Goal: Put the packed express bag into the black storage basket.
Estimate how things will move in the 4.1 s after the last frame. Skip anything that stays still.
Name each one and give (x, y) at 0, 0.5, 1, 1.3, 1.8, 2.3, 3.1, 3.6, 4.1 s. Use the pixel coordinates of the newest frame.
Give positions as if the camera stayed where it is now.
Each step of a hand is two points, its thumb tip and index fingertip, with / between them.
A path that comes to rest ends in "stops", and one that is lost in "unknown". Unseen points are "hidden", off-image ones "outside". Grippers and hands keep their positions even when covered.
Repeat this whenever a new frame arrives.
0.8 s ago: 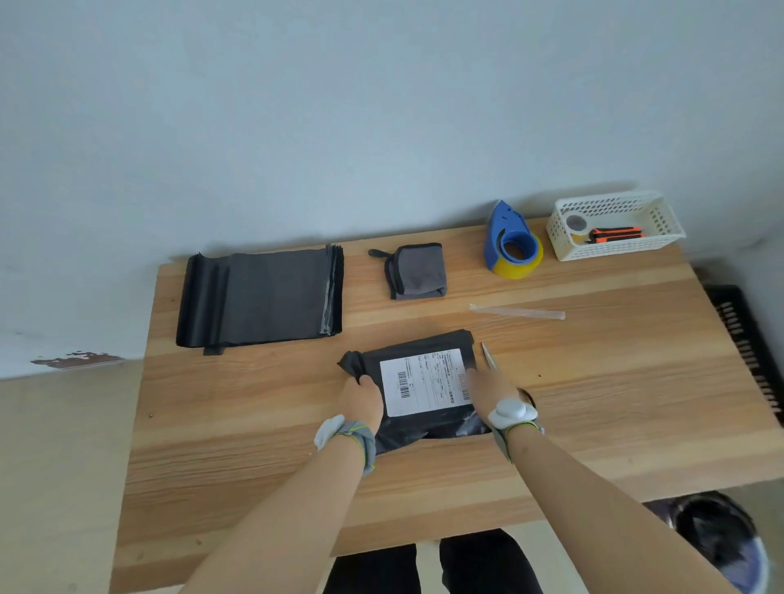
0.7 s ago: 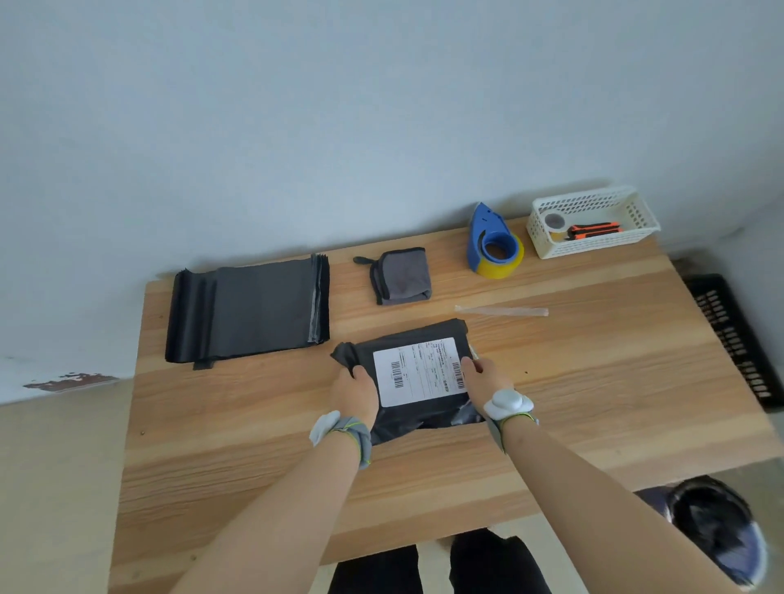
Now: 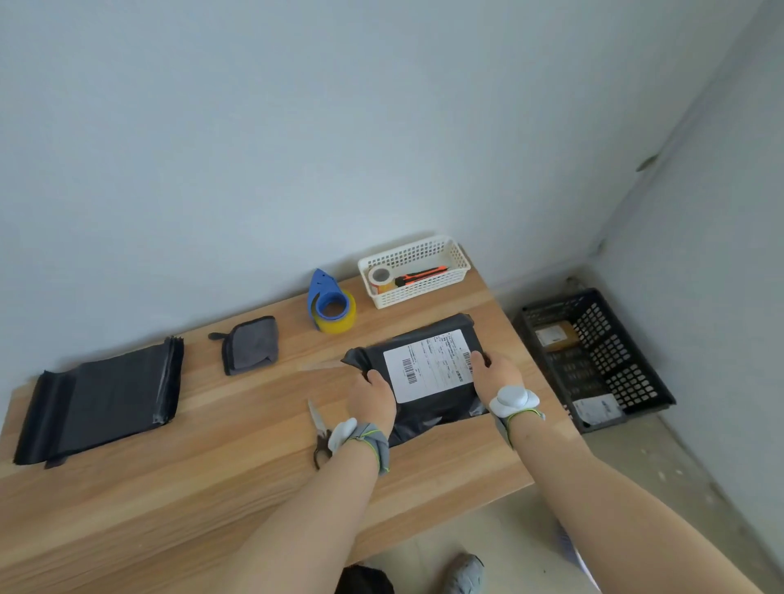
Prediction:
black express bag with white label: (425, 374) (569, 332) (617, 321) (608, 344) (584, 364) (573, 368) (574, 376) stops
left hand: (369, 373)/(373, 386) (521, 317)/(521, 330) (586, 312)/(590, 324) (580, 340)/(576, 345) (569, 356)/(562, 359) (567, 358)/(561, 358) (585, 318)/(579, 326) (553, 291)/(548, 296) (418, 309)/(411, 313)
right hand: (476, 353)/(475, 371) (626, 323)/(622, 335) (658, 313)/(657, 325) (639, 334)/(643, 341) (609, 362)/(608, 371) (595, 371)/(598, 372) (600, 323)/(598, 329) (562, 286)/(559, 296) (444, 303)/(445, 302)

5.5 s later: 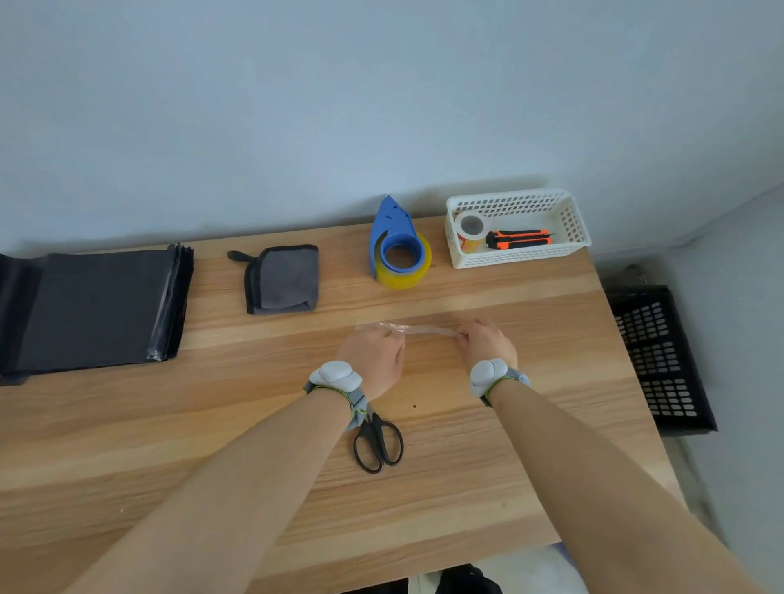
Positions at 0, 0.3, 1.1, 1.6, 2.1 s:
translucent adhesive backing strip: (419, 329) (492, 331) outside outside (696, 591)
left hand: (394, 341)/(394, 351) (470, 353)/(463, 362) (773, 551)/(754, 547) (695, 564)/(682, 562) (646, 552)/(635, 550)
right hand: (467, 333)/(463, 339) (555, 342)/(550, 351) outside outside outside

